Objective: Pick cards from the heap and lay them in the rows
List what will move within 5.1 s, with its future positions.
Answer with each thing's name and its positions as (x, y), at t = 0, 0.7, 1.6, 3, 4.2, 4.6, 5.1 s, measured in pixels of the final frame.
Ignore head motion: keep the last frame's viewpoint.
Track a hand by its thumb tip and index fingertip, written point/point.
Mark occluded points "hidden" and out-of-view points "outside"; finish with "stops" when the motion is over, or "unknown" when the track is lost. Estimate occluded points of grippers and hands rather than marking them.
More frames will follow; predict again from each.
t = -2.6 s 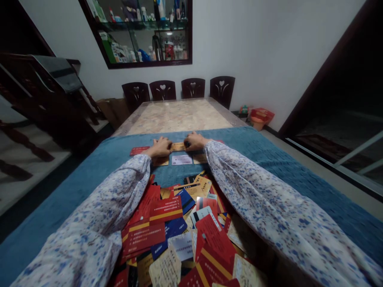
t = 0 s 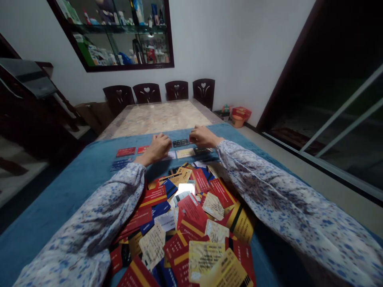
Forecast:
red card: (222, 192) (222, 192) (222, 192) (227, 168) (225, 164) stops
left hand: (170, 146)/(171, 149) (200, 161)/(200, 164) (221, 183)/(215, 180) (228, 179)/(222, 165) (215, 169)/(218, 169) (209, 166)/(219, 160) (210, 166)/(218, 161)
right hand: (191, 140)/(191, 142) (215, 156)/(215, 159) (223, 169)/(222, 169) (231, 157)/(230, 160) (230, 163)/(226, 164) (231, 162)/(225, 158) (230, 164)/(226, 157)

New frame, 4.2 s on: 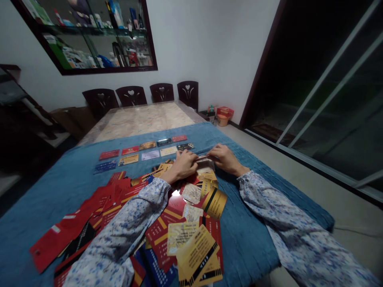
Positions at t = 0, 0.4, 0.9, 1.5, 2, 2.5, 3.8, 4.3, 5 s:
red card: (203, 158) (201, 158) (201, 158) (202, 157) (200, 154) (199, 153) (156, 159) (135, 163) (115, 161)
left hand: (194, 163)/(198, 163) (189, 162)/(199, 155) (190, 161)/(198, 157) (189, 162)/(197, 153) (189, 158)/(196, 151) (189, 159)/(193, 149) (146, 168)/(150, 160) (125, 173)/(130, 165) (106, 170)/(113, 161)
right hand: (208, 157)/(205, 158) (209, 156)/(203, 153) (208, 158)/(205, 153) (209, 161)/(204, 153) (207, 159)/(203, 149) (206, 157)/(203, 146) (166, 165)/(162, 154) (146, 168)/(143, 159) (124, 164)/(126, 159)

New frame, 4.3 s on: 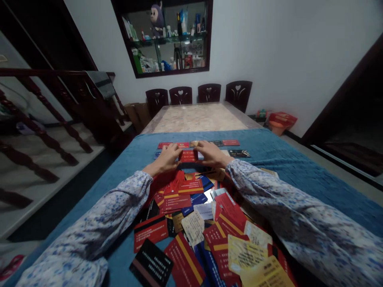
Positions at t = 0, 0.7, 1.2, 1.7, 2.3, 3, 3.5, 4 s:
red card: (188, 155) (170, 148) (163, 145) (165, 145) (165, 145) (165, 145) stops
left hand: (179, 162)/(183, 156) (163, 155)/(168, 149) (157, 150)/(162, 146) (159, 150)/(163, 149) (158, 151)/(162, 150) (158, 151)/(164, 145) (163, 141)/(164, 144) (180, 143)/(178, 148)
right hand: (197, 162)/(194, 153) (178, 154)/(179, 150) (171, 149)/(172, 145) (172, 149)/(172, 146) (171, 149)/(172, 147) (171, 148)/(172, 145) (180, 140)/(180, 140) (199, 140)/(197, 142)

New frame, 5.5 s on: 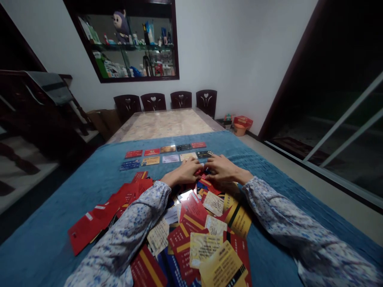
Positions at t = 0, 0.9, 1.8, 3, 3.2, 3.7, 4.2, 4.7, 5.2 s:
red card: (202, 171) (205, 175) (205, 168) (203, 162) (203, 160) (204, 157) (202, 159) (188, 159) (169, 159)
left hand: (201, 177)/(201, 175) (205, 180)/(200, 178) (193, 170)/(200, 171) (192, 162)/(199, 158) (192, 162)/(199, 157) (193, 164)/(200, 151) (193, 167)/(197, 154) (178, 165)/(183, 157) (157, 167)/(165, 157)
right hand: (204, 178)/(203, 172) (212, 180)/(212, 176) (219, 168)/(211, 170) (210, 167)/(205, 156) (209, 165)/(204, 155) (210, 162)/(206, 153) (209, 163)/(204, 153) (197, 163)/(193, 157) (177, 163)/(176, 158)

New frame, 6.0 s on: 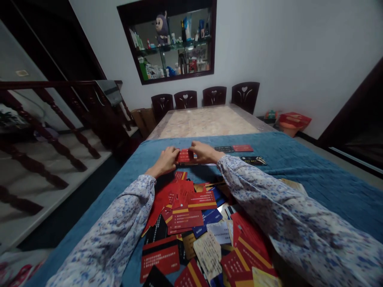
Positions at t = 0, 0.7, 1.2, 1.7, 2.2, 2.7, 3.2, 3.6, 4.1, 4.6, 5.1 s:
red card: (185, 156) (172, 152) stops
left hand: (174, 162)/(181, 154) (166, 157)/(170, 151) (166, 157)/(169, 152) (166, 157)/(168, 155) (165, 157)/(167, 155) (164, 156)/(170, 149) (170, 149)/(171, 149) (189, 152)/(188, 155) (199, 172)/(202, 176) (194, 195)/(195, 191) (192, 211)/(189, 203)
right hand: (190, 162)/(192, 157) (179, 156)/(180, 152) (178, 156)/(179, 152) (178, 156)/(179, 153) (177, 156)/(179, 153) (178, 155)/(180, 150) (193, 146)/(192, 146) (212, 148)/(211, 149) (224, 162)/(224, 165) (211, 191)/(209, 185) (210, 209)/(208, 195)

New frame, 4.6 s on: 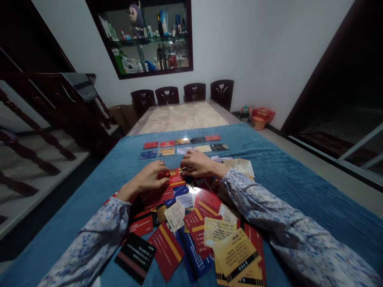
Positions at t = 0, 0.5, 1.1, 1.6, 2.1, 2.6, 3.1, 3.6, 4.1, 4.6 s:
red card with yellow stripe: (175, 179) (175, 179) (174, 177) (174, 174) (174, 173) (172, 171) (175, 167) (175, 167) (174, 167) (166, 161)
left hand: (168, 179)/(170, 176) (166, 192)/(164, 186) (165, 188)/(162, 191) (162, 177)/(168, 178) (165, 173)/(168, 172) (163, 172)/(165, 169) (167, 177)/(166, 167) (167, 175)/(166, 167) (166, 175)/(166, 167) (155, 169)/(159, 161)
right hand: (182, 175)/(182, 170) (182, 189)/(181, 179) (185, 185)/(183, 181) (186, 170)/(176, 167) (187, 175)/(179, 165) (186, 172)/(179, 166) (187, 169)/(182, 163) (186, 170)/(179, 163) (186, 171)/(182, 165) (177, 167)/(176, 161)

